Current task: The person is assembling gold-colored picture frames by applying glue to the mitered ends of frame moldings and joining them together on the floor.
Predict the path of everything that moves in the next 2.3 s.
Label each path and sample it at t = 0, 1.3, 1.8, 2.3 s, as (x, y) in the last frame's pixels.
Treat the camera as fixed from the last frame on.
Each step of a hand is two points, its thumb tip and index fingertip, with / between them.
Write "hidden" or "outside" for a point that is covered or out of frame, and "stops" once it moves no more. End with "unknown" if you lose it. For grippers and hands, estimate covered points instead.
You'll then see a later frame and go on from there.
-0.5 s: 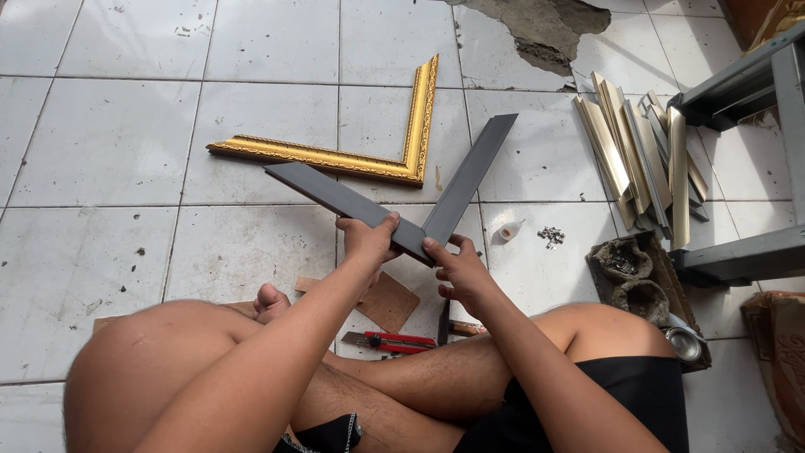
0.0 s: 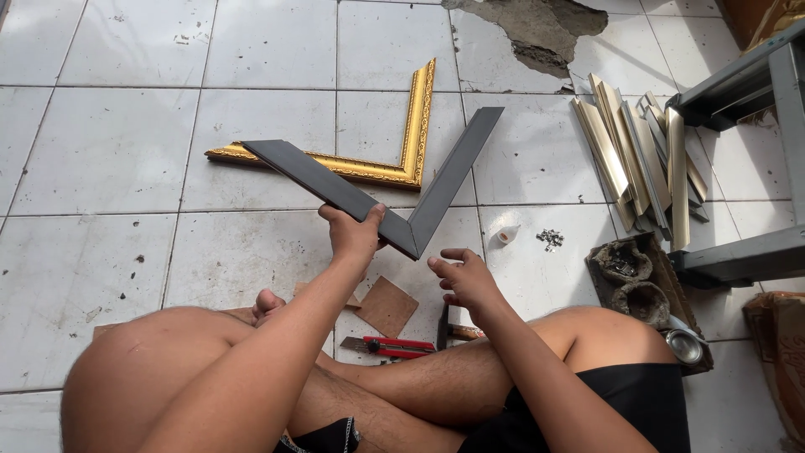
L-shaped gold frame half with dark gray back: (399, 232) (427, 233) (461, 213) (478, 201)
left hand: (377, 207)/(338, 206) (412, 182)/(399, 173) (418, 183)/(428, 189) (439, 198)/(434, 165)
right hand: (434, 255)/(447, 256) (481, 232)/(478, 194) (530, 193)/(506, 188) (543, 197)/(520, 192)

